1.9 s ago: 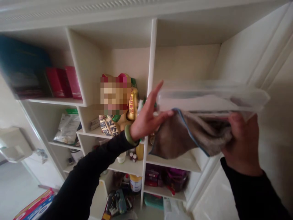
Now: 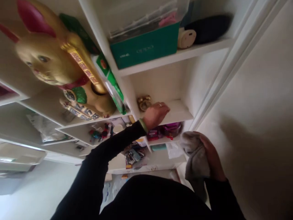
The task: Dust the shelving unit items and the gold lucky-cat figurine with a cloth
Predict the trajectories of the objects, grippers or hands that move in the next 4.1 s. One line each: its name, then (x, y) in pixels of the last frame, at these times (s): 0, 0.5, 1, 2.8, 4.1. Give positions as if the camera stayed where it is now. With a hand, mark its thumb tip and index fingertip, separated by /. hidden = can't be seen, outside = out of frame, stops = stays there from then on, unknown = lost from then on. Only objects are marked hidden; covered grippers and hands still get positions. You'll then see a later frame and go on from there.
grey cleaning cloth: (188, 93) (182, 109) (179, 118) (184, 115) (197, 117)
small white stick: (176, 112) (176, 112) (159, 112) (175, 113) (172, 116)
left hand: (168, 110)/(169, 111) (172, 113)/(175, 109) (159, 114)/(160, 109) (180, 111)/(173, 108) (167, 123)/(167, 120)

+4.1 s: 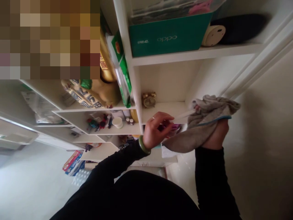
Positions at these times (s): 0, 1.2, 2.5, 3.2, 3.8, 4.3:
grey cleaning cloth: (204, 121) (184, 117) (172, 129) (170, 122) (174, 126) (169, 128)
small white stick: (181, 116) (176, 118) (168, 114) (166, 116) (169, 118) (167, 117)
left hand: (174, 122)/(174, 119) (179, 121)/(175, 118) (163, 113)/(159, 113) (166, 116)/(162, 118) (165, 117)/(161, 122) (166, 120)/(163, 118)
right hand: (221, 105)/(207, 102) (198, 103)/(189, 102) (188, 111)/(175, 112) (170, 114)/(170, 114) stops

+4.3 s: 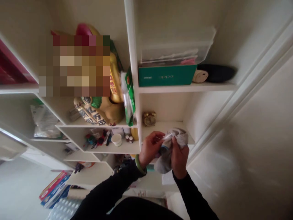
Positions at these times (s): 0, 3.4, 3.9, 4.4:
grey cleaning cloth: (170, 149) (177, 129) (174, 127) (174, 127)
small white stick: (168, 136) (208, 67) stops
left hand: (168, 140)/(164, 138) (176, 129)/(175, 115) unknown
right hand: (171, 135)/(170, 133) (173, 133)/(170, 127) stops

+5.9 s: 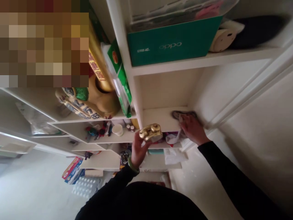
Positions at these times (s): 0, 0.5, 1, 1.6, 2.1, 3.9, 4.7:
grey cleaning cloth: (182, 119) (182, 122) (182, 121) (156, 112) (150, 122) hidden (178, 122)
gold alarm clock: (151, 133) (154, 137) (154, 138) (145, 138) (147, 141) (152, 135) (157, 112)
left hand: (151, 141)/(143, 131) (155, 144)/(147, 134) (154, 146)/(147, 135) (146, 147)/(139, 136) (148, 149)/(140, 137) (152, 144)/(145, 133) (159, 116)/(153, 113)
right hand: (176, 123)/(177, 117) (177, 119)/(179, 113) (177, 120)/(179, 113) (152, 115)/(154, 110) (152, 126)/(147, 122) unknown

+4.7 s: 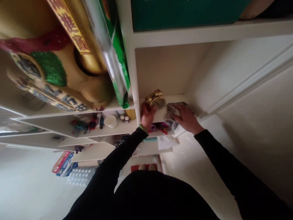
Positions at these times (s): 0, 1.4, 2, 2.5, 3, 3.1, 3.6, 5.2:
grey cleaning cloth: (175, 111) (177, 99) (184, 108) (181, 106) (176, 96) (170, 99) (179, 106) (174, 104)
right hand: (173, 114)/(173, 104) (171, 106)/(174, 100) (179, 117)/(184, 109) (177, 114)/(181, 107) (171, 100)/(174, 96) (170, 106)/(172, 99) (177, 103)/(179, 100) (172, 100)/(174, 98)

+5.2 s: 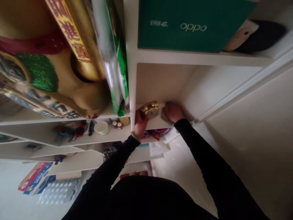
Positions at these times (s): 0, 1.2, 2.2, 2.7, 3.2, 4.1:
grey cleaning cloth: (167, 112) (175, 125) (170, 113) (158, 112) (153, 114) (145, 120)
gold alarm clock: (150, 110) (152, 109) (152, 121) (146, 131) (136, 138) (133, 146)
left hand: (151, 115)/(144, 109) (152, 116)/(146, 109) (152, 130)/(147, 120) (145, 140)/(139, 128) (135, 147)/(128, 134) (133, 157)/(124, 142)
right hand: (165, 108)/(167, 106) (156, 118)/(153, 112) (168, 108)/(167, 105) (152, 112)/(153, 106) unknown

